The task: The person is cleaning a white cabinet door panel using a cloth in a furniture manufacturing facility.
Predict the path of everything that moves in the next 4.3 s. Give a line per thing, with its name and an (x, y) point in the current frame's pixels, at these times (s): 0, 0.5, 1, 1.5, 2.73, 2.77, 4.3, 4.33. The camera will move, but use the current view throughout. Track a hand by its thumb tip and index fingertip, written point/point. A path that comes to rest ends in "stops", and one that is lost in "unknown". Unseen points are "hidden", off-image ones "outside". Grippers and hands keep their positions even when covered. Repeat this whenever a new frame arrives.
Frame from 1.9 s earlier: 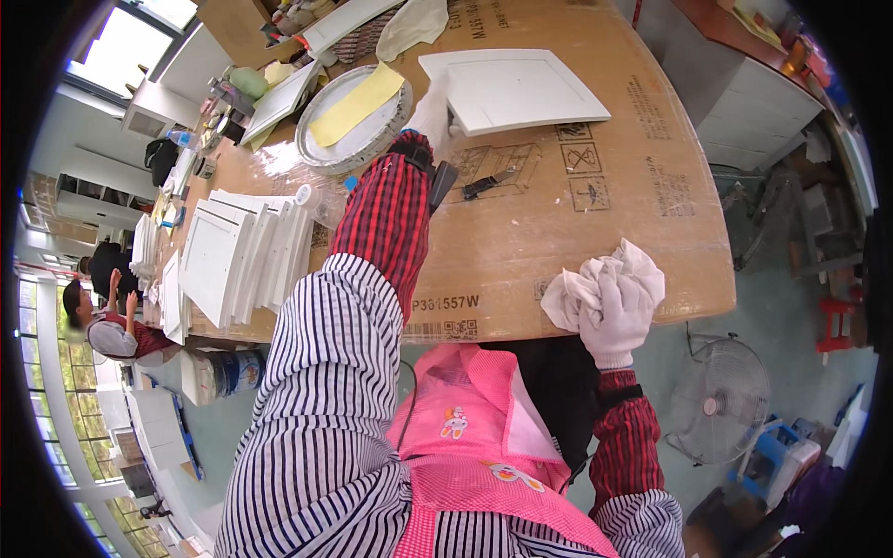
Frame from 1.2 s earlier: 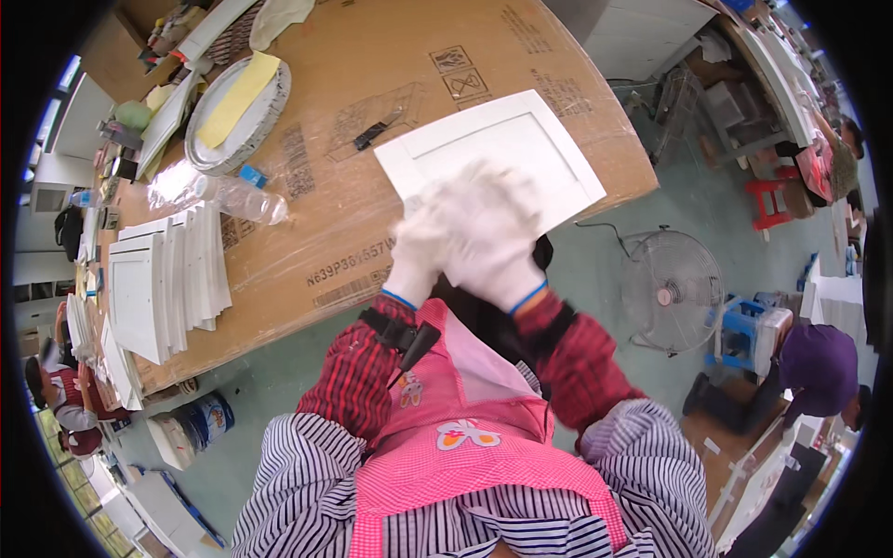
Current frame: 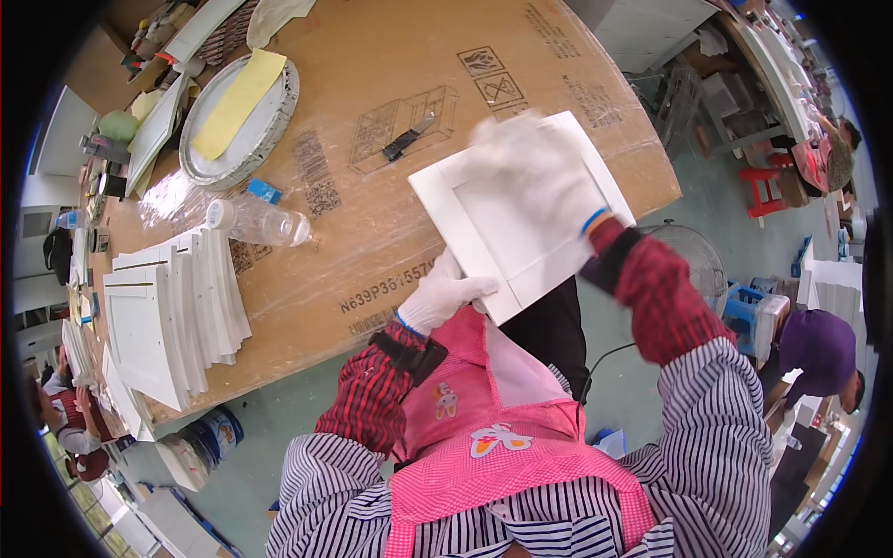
white cabinet door panel: (519, 212) (523, 209) (527, 195) (512, 200) (512, 198) (513, 195) (420, 293) (417, 294)
white wiping cloth: (513, 153) (489, 150) (427, 212) (569, 167) (603, 181) (604, 184) (573, 114) (573, 114)
left hand: (489, 283)/(482, 240) (493, 283)/(485, 237) (469, 253)/(479, 224) (452, 225)/(472, 221) (465, 209)/(464, 197) (467, 202)/(468, 190) (348, 338)/(348, 324) (345, 338)/(345, 325)
right hand: (512, 175)/(496, 156) (494, 172)/(477, 153) (425, 248)/(414, 238) (556, 200)/(543, 166) (581, 167)/(575, 141) (578, 171)/(573, 146) (418, 135)/(418, 134) (410, 139)/(412, 138)

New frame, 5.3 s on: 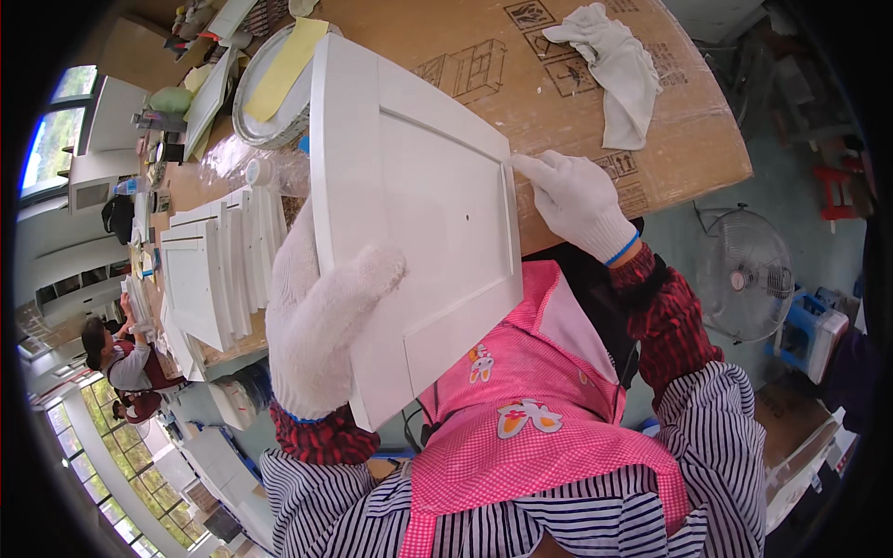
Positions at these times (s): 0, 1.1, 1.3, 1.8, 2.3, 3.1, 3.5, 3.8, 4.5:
white cabinet door panel: (440, 223) (465, 212) (469, 207) (462, 208) (451, 197) (446, 207) (439, 207) (435, 208) (431, 219)
small black-handled scraper blade: (513, 162) (515, 188) (518, 160) (529, 186) (523, 163) (519, 163) (519, 173) (518, 176) (515, 232)
left hand: (372, 257)/(331, 188) (483, 256)/(446, 170) (468, 252)/(466, 210) (470, 250)/(463, 198) (491, 261)/(462, 162) (441, 272)/(436, 190) (422, 304)/(410, 214) (424, 305)/(411, 218) (410, 324)/(399, 244)
right hand: (537, 185)/(522, 168) (541, 204)/(520, 191) (543, 173)/(522, 154) (536, 193)/(533, 186) (529, 167)/(526, 171) (523, 166)/(527, 168) (523, 177)/(527, 177) (523, 179)/(523, 180) (523, 239)/(524, 239)

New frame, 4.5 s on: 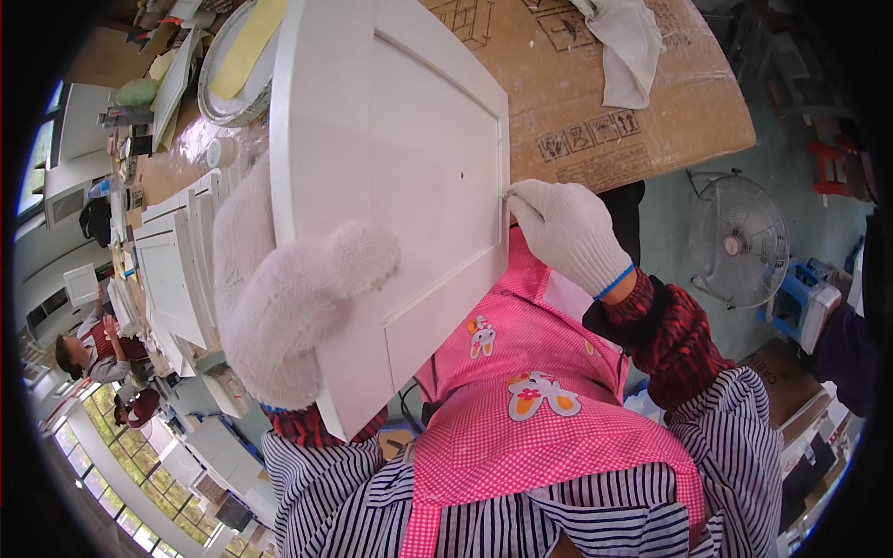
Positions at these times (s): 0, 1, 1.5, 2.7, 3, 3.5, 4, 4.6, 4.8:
white cabinet door panel: (419, 188) (425, 187) (407, 182) (405, 192) (348, 149) (476, 182) (479, 184) stops
small black-handled scraper blade: (511, 197) (554, 163) (509, 231) (533, 192) (587, 178) (578, 133) (549, 106) (545, 145) (546, 107)
left hand: (402, 324)/(380, 222) (331, 254)/(313, 192) (220, 118)/(237, 74) (287, 155)/(305, 71) (168, 180)/(174, 140) (459, 316)/(446, 286) (474, 320)/(462, 291) (476, 320)/(464, 280) (479, 320)/(474, 294)
right hand: (518, 203)/(518, 203) (568, 160)/(544, 174) (516, 236)/(520, 230) (528, 191)/(523, 179) (593, 179)/(583, 196) (572, 139)/(580, 151) (555, 116)/(562, 114) (544, 167)/(545, 159) (559, 119)/(557, 108)

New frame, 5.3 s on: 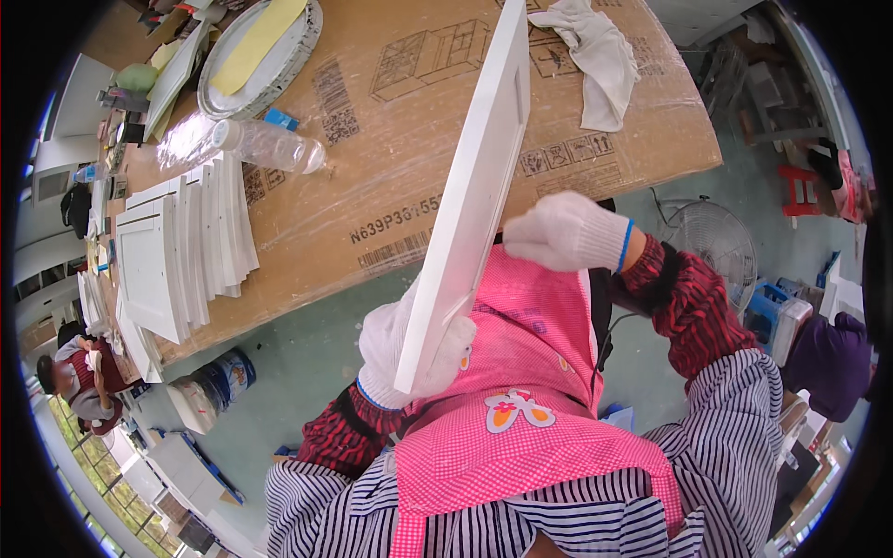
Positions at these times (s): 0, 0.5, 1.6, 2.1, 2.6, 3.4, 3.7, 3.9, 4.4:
white cabinet door panel: (472, 193) (477, 192) (472, 194) (472, 203) (456, 201) (477, 205) (490, 210) (476, 191) (462, 184)
small black-handled scraper blade: (504, 237) (530, 123) (471, 287) (498, 219) (474, 290) (490, 274) (542, 220) (575, 185) (570, 143)
left hand: (462, 316)/(454, 273) (466, 320)/(463, 301) (462, 305)/(454, 275) (470, 316)/(464, 288) (457, 307)/(457, 291) (475, 318)/(461, 270) (481, 326)/(469, 266) (473, 331)/(452, 260) (405, 196)/(408, 171)
right hand: (522, 234)/(525, 226) (552, 140)/(543, 124) (494, 300)/(492, 287) (510, 240)/(510, 227) (495, 309)/(493, 291) (491, 279)/(494, 290) (502, 262)/(498, 252) (558, 186)/(550, 184) (571, 151)/(550, 147)

